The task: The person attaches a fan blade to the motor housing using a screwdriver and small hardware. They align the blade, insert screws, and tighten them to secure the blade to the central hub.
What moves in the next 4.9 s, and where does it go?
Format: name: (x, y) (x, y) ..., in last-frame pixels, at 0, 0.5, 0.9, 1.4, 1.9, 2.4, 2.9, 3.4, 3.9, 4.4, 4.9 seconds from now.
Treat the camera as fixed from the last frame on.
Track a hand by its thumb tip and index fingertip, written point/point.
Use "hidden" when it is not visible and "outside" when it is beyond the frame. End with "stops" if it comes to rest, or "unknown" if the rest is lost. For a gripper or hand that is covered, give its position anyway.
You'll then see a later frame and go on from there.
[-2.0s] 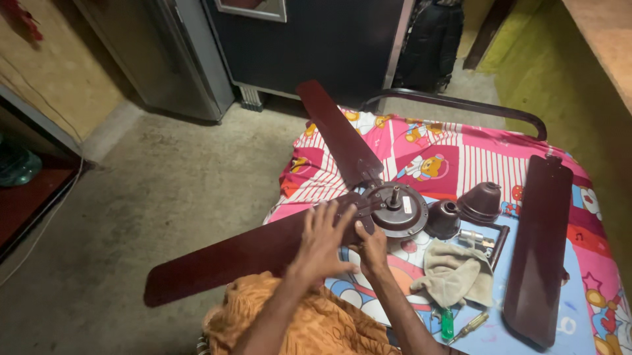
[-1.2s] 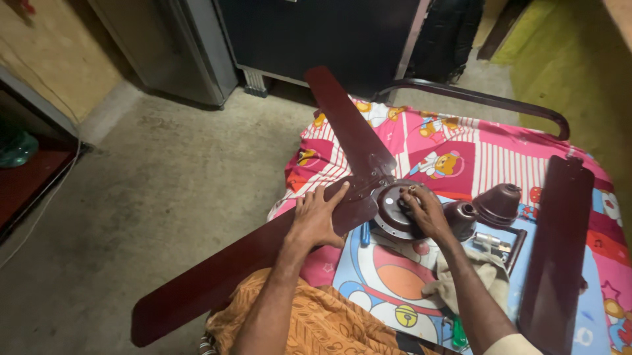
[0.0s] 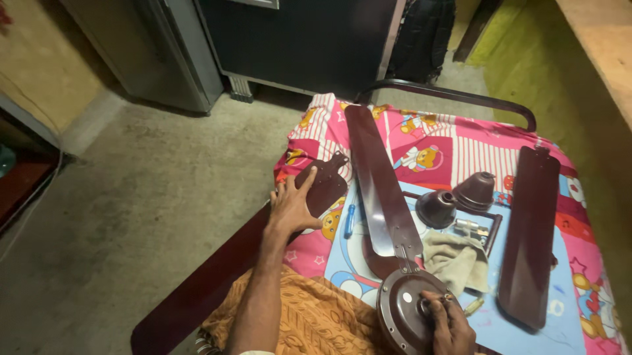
long maroon fan blade: (242, 254) (246, 255) (247, 254) (239, 264) (260, 272) (271, 270) (270, 268) (266, 266) (264, 266) (264, 269) (259, 271)
round fan motor housing with one blade attached: (419, 308) (414, 282) (414, 240) (418, 224) stops
left hand: (320, 228)/(314, 167) (334, 259)/(355, 202) (328, 275)/(357, 216) (337, 281)/(361, 225) (343, 285)/(366, 227) (361, 290)/(362, 225) (369, 280)/(360, 225) (368, 279)/(359, 223) (367, 282)/(363, 223) (367, 284)/(359, 223) (364, 286)/(357, 223)
right hand: (436, 299)/(429, 293) (427, 269)/(424, 265) (418, 230)/(419, 227) (428, 221)/(433, 211) (457, 290)/(463, 278) (484, 281)/(488, 271) (496, 285)/(493, 277) (477, 282)/(481, 276) (470, 282)/(475, 279) (472, 272)/(475, 272) (399, 234)/(402, 231)

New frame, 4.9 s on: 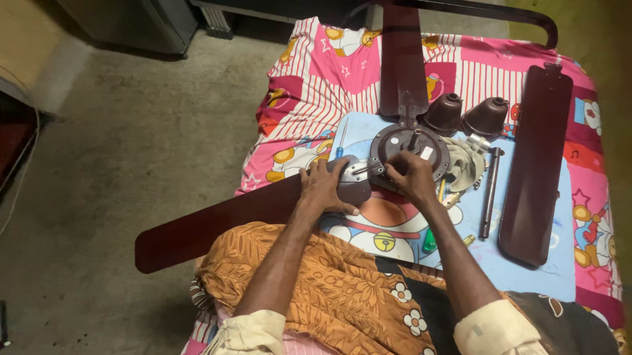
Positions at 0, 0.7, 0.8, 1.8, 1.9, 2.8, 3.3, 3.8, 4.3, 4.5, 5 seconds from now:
left hand: (355, 217)/(346, 157) (376, 187)/(358, 162) (377, 190)/(370, 161) (384, 184)/(371, 164) (383, 181)/(371, 163) (373, 167)/(369, 165) (370, 165)/(367, 165) (369, 164)/(366, 165) (371, 165)/(367, 167) stops
right hand: (389, 164)/(392, 161) (388, 168)/(389, 163) (389, 169)/(389, 163) (389, 163)/(389, 160) (388, 164)/(388, 160) (377, 169)/(378, 164) (382, 162)/(383, 154) (379, 166)/(381, 159) (377, 170)/(377, 162) stops

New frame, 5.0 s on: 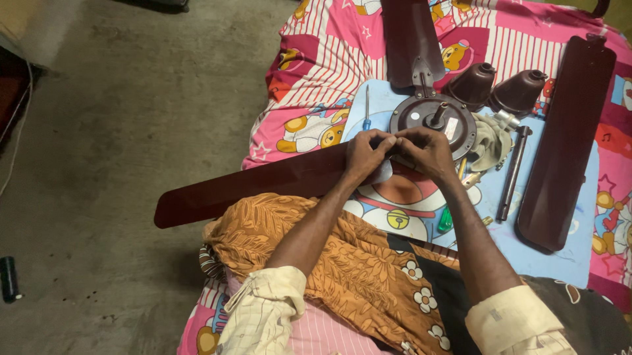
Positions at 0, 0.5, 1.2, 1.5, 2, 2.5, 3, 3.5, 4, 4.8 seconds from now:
left hand: (394, 140)/(389, 137) (402, 158)/(402, 129) (404, 158)/(393, 138) (403, 157)/(395, 136) (401, 162)/(396, 137) (399, 159)/(396, 138) (404, 154)/(404, 144) (406, 150)/(404, 147) (401, 150)/(402, 145) (398, 144)/(400, 140)
right hand: (400, 142)/(398, 136) (414, 140)/(411, 135) (418, 149)/(416, 142) (415, 152)/(412, 145) (408, 152)/(409, 148) (403, 153)/(407, 146) (406, 150)/(413, 148) (446, 141)/(447, 134) (447, 142)/(468, 139) (443, 145)/(467, 144)

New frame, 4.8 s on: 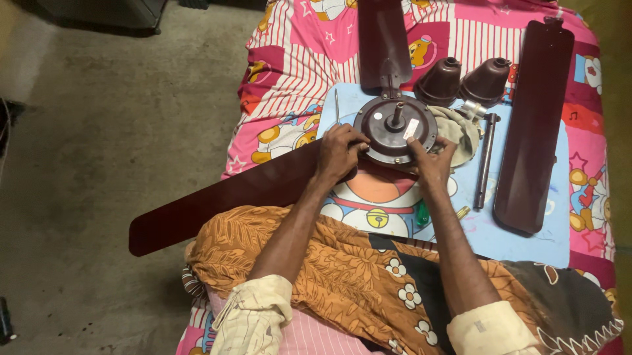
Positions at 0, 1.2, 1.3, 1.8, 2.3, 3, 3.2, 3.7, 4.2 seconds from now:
green-handled screwdriver: (423, 202) (423, 202) (423, 202) (423, 202) (466, 188) (415, 128) (403, 121) (387, 117) (364, 110)
right hand: (412, 141)/(436, 138) (413, 138)/(437, 134) (413, 138)/(437, 134) (425, 175)/(444, 166) (467, 200)/(472, 186) (422, 124)/(437, 97) (407, 116)/(420, 87) (396, 115)/(386, 84) (361, 107)/(364, 74)

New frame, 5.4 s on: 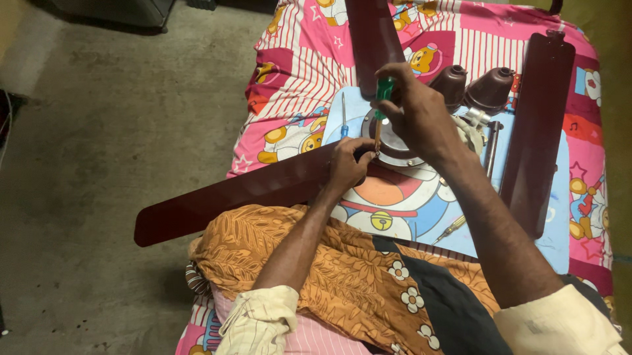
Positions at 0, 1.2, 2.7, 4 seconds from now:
right hand: (375, 105)/(384, 76) (354, 94)/(373, 80) (378, 105)/(389, 89) (363, 107)/(372, 93)

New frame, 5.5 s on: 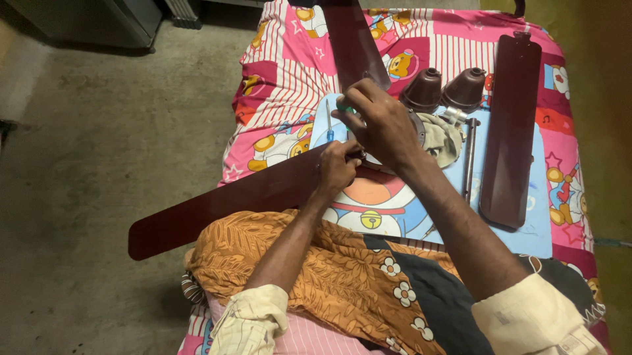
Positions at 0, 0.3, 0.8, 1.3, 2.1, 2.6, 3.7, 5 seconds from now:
green-handled screwdriver: (351, 118) (348, 118) (349, 121) (349, 121) (354, 124) (354, 123) (367, 119) (369, 117)
left hand: (360, 161)/(360, 143) (360, 162)/(355, 140) (359, 161)/(354, 142) (358, 161)/(355, 139) (325, 190)/(319, 134) (295, 217)/(311, 150) stops
right hand: (333, 116)/(345, 103) (330, 118)/(344, 108) (327, 124)/(346, 114) (331, 117)/(350, 111) (338, 114)/(352, 101) (341, 116)/(355, 105) (363, 110)/(371, 94) (365, 109)/(375, 89)

